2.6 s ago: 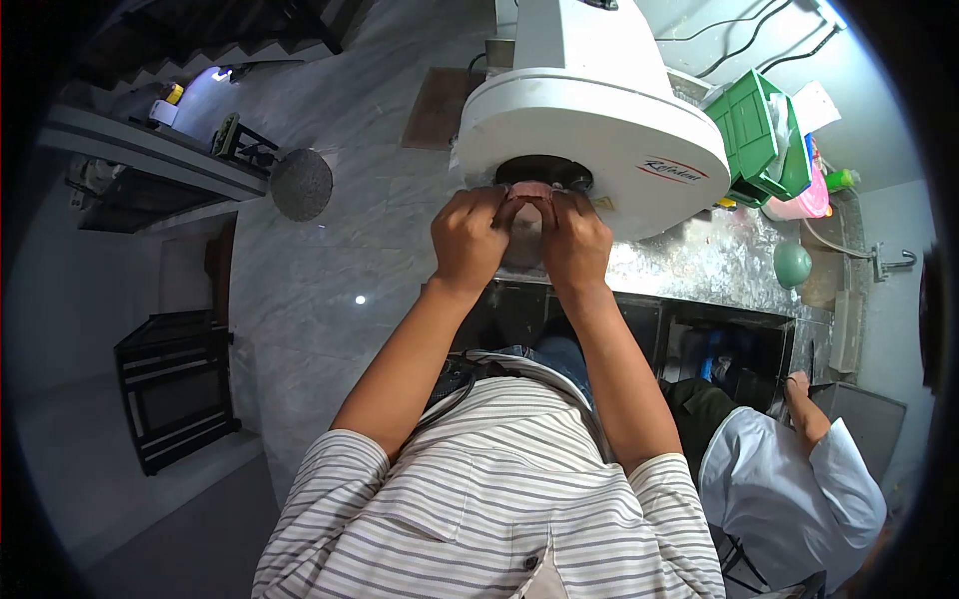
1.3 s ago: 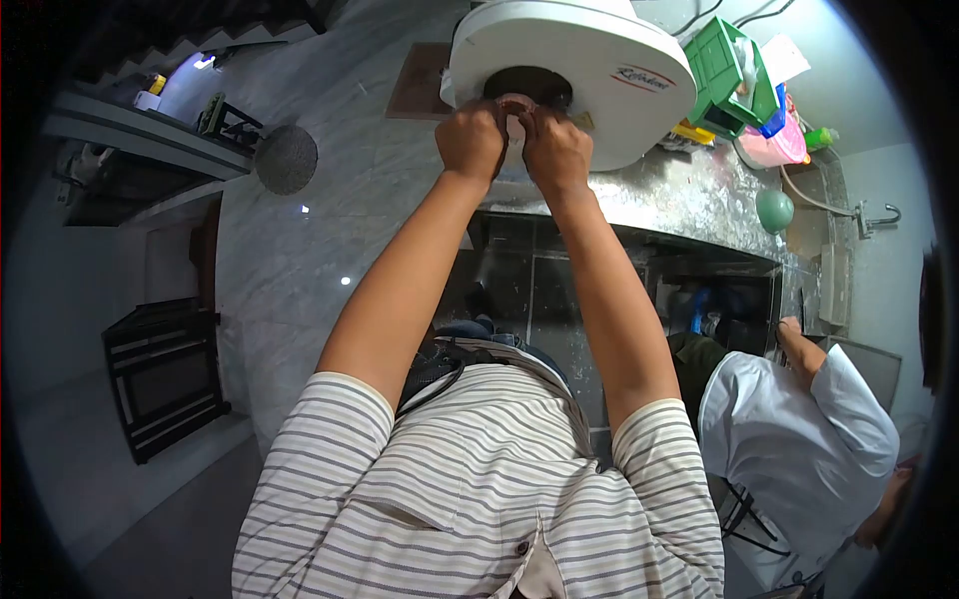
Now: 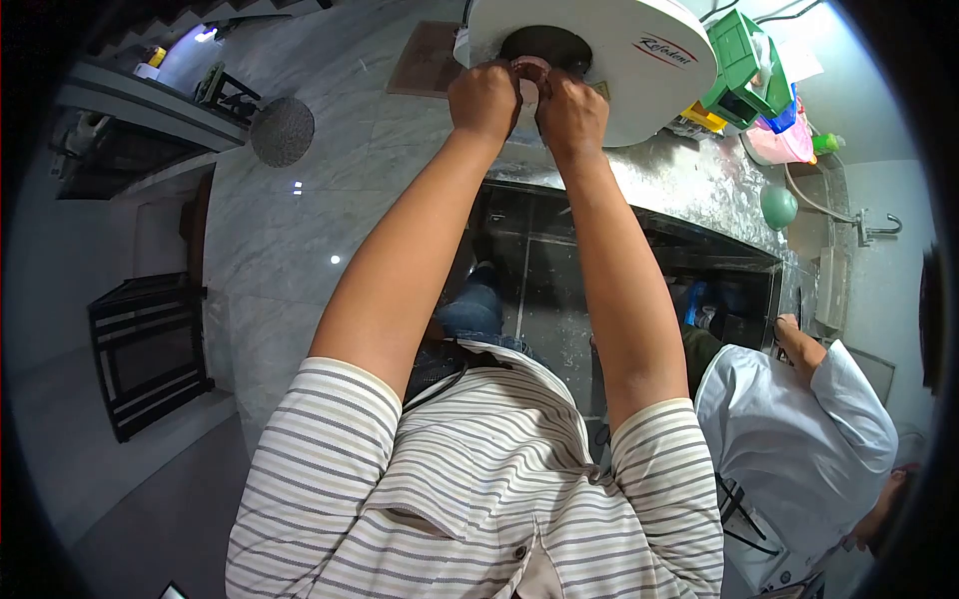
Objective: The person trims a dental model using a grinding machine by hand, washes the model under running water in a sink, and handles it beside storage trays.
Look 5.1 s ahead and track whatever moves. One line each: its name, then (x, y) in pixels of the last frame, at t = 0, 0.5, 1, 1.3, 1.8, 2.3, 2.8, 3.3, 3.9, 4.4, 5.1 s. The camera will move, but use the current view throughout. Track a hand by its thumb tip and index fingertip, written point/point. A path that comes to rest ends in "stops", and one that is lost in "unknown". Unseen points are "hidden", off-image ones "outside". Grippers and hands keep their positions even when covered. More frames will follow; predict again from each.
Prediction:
pink horseshoe-shaped dental model: (530, 67) (530, 67) (532, 67) (534, 68) (535, 67) (535, 66) (534, 90) (539, 89) (543, 85) (560, 96) (547, 92)
left hand: (521, 74)/(509, 76) (512, 74)/(508, 80) (524, 69)/(510, 76) (525, 70)/(513, 77) (526, 73)/(514, 78) (525, 72)/(515, 78) (516, 93)/(512, 80) (524, 97)/(514, 92) (531, 92)/(524, 88) (547, 91)/(540, 114) (540, 85)/(526, 99)
right hand: (553, 87)/(533, 74) (538, 81)/(548, 85) (534, 79)/(543, 83) (534, 76)/(546, 85) (540, 75)/(549, 86) (543, 75)/(553, 85) (545, 99)/(559, 93) (550, 98)/(567, 87) (548, 92)/(558, 73) (565, 99)/(556, 97) (563, 111)/(561, 110)

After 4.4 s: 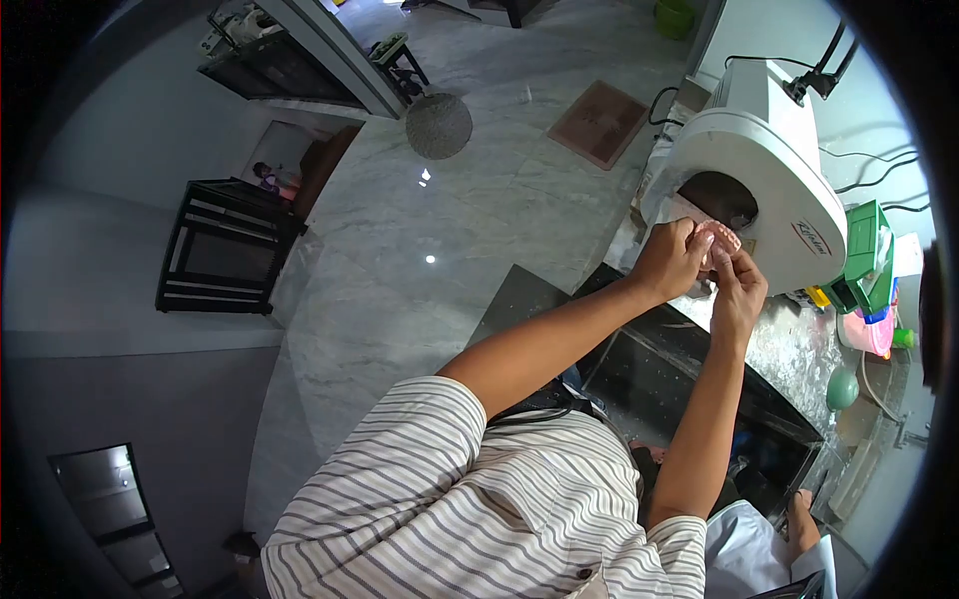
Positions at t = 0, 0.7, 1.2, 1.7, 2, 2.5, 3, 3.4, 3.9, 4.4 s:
pink horseshoe-shaped dental model: (718, 240) (708, 229) (710, 224) (706, 222) (710, 219) (697, 208) (702, 202) stops
left hand: (711, 233)/(696, 247) (706, 223)/(689, 227) (709, 217)/(695, 231) (694, 202)/(687, 227) (699, 222)/(696, 220) (684, 209)/(678, 199) (687, 203)/(674, 121) (685, 202)/(675, 126) stops
right hand: (720, 244)/(713, 237) (713, 252)/(712, 249) (708, 233)/(703, 231) (717, 231)/(719, 228) (718, 229)/(718, 225) (706, 221)/(714, 218) stops

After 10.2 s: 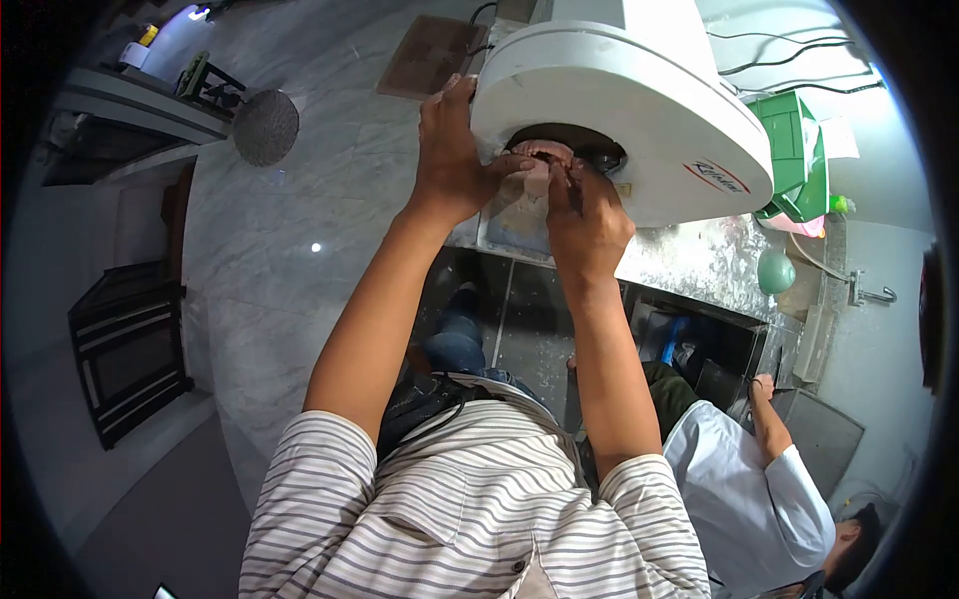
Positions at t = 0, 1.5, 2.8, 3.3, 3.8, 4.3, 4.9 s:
pink horseshoe-shaped dental model: (542, 151) (545, 149) (556, 214) (611, 305) (625, 393) (624, 414) (557, 268)
left hand: (536, 171)/(467, 82) (523, 157)/(482, 76) (534, 223)/(529, 185) (600, 331)/(600, 328) (605, 403)/(601, 414) (605, 438)/(605, 408) (521, 263)/(539, 252)
right hand: (558, 169)/(576, 168) (553, 167)/(570, 172) (577, 223)/(588, 231) (612, 319)/(606, 301) (629, 403)/(620, 393) (627, 431)/(629, 413) (575, 280)/(597, 260)

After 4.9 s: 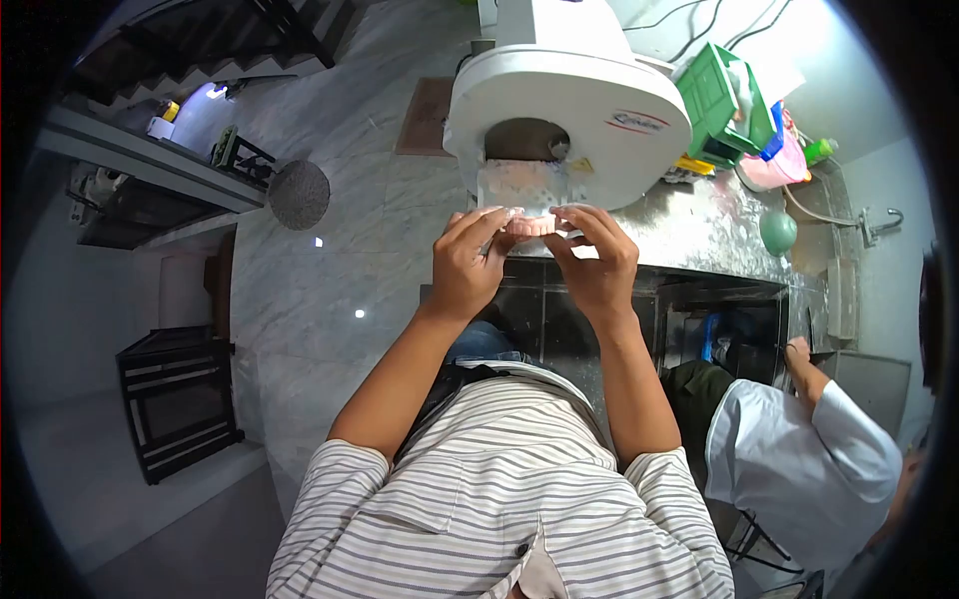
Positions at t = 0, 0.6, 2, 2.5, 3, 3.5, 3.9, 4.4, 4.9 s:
pink horseshoe-shaped dental model: (530, 225) (517, 164) (511, 158) stops
left hand: (506, 230)/(512, 212) (500, 173)/(499, 166) (500, 172)/(470, 120) (500, 169)/(474, 119) (505, 162)/(469, 116) (506, 162)/(466, 113) (507, 164)/(469, 108) (499, 171)/(456, 107) (499, 169)/(456, 106)
right hand: (549, 234)/(557, 209) (532, 176)/(537, 172) (531, 171)/(531, 168) (534, 171)/(533, 171) (532, 171)/(530, 170) (533, 170)/(531, 167) (530, 169)/(532, 167) stops

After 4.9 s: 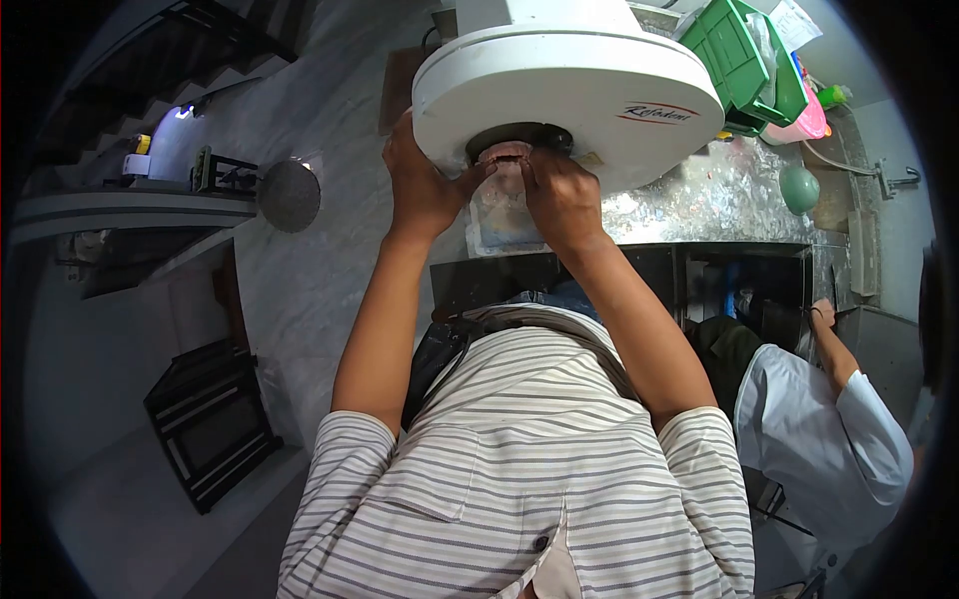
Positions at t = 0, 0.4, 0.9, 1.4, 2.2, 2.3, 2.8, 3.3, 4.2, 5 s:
pink horseshoe-shaped dental model: (506, 153) (527, 193) (513, 218) (530, 215) (530, 204) (531, 201) (531, 203) (649, 210) (814, 175) (851, 180)
left hand: (490, 170)/(424, 106) (492, 206)/(428, 159) (502, 231)/(496, 214) (507, 223)/(513, 211) (499, 212)/(522, 194) (503, 211)/(524, 191) (515, 222)/(518, 189) (636, 226)/(639, 183) (821, 180)/(805, 152) (852, 171)/(855, 177)
right hand: (520, 167)/(531, 167) (552, 202)/(561, 193) (535, 236)/(541, 207) (543, 237)/(554, 214) (552, 230)/(560, 194) (553, 225)/(563, 196) (550, 224)/(562, 204) (677, 229)/(687, 211) (872, 169)/(872, 169) (874, 177)/(877, 179)

